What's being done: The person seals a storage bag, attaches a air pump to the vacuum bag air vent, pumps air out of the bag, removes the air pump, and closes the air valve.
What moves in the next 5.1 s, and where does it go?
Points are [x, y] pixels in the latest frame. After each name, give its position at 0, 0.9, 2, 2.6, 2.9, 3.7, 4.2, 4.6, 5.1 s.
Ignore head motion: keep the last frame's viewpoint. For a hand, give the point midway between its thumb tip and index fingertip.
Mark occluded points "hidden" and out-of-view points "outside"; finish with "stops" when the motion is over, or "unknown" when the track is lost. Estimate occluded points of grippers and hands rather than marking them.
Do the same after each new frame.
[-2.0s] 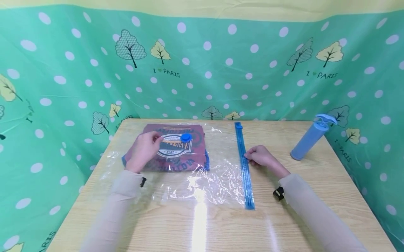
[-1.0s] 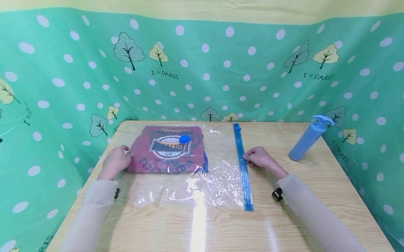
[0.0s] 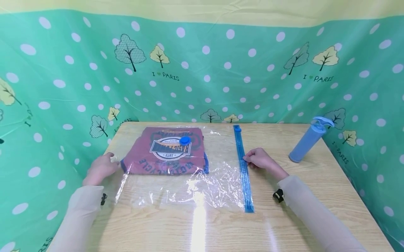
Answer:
clear vacuum storage bag with folded clothes: [176, 165] [178, 165] [180, 164] [180, 164] [182, 164] [188, 164] [188, 163] [190, 163] [194, 162]
blue valve cap: [185, 141] [186, 141] [188, 141] [188, 140] [190, 140] [195, 140] [196, 140] [198, 139] [202, 139]
left hand: [110, 159] [108, 160] [107, 160] [104, 157] [105, 156] [114, 155] [117, 152] [119, 151] [125, 150]
right hand: [243, 160] [245, 159] [247, 159] [248, 161] [249, 161] [255, 161] [257, 160] [258, 160] [262, 159]

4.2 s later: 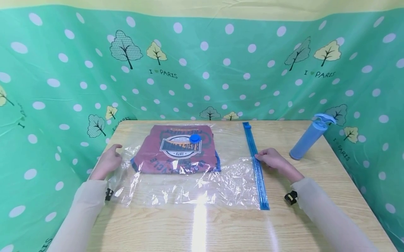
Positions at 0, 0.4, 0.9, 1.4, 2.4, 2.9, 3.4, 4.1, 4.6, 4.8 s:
clear vacuum storage bag with folded clothes: [188, 162] [190, 162] [194, 161] [194, 162] [203, 161] [208, 161] stops
blue valve cap: [195, 139] [197, 138] [201, 137] [201, 138] [210, 137] [215, 137] stops
left hand: [115, 151] [118, 151] [123, 150] [123, 150] [131, 151] [136, 152] [139, 153] stops
right hand: [257, 159] [259, 158] [262, 157] [263, 159] [271, 160] [277, 159] [280, 158] [281, 158] [281, 155] [277, 150]

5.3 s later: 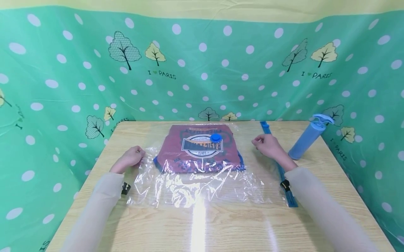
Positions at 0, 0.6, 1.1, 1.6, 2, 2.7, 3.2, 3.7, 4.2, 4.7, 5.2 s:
right hand: [252, 142] [219, 134] [211, 137] stops

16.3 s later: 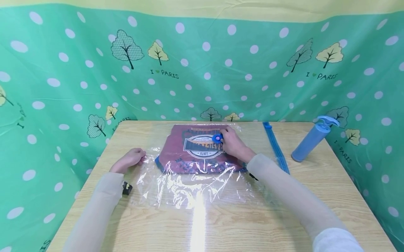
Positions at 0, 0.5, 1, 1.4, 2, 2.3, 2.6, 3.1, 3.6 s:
blue valve cap: [222, 137] [223, 137] [226, 138] [228, 139] [230, 139] [231, 139] [232, 139] [233, 139] [237, 142]
right hand: [219, 137] [220, 137] [223, 138] [225, 139] [226, 139] [228, 138] [228, 136] [231, 139] [234, 140]

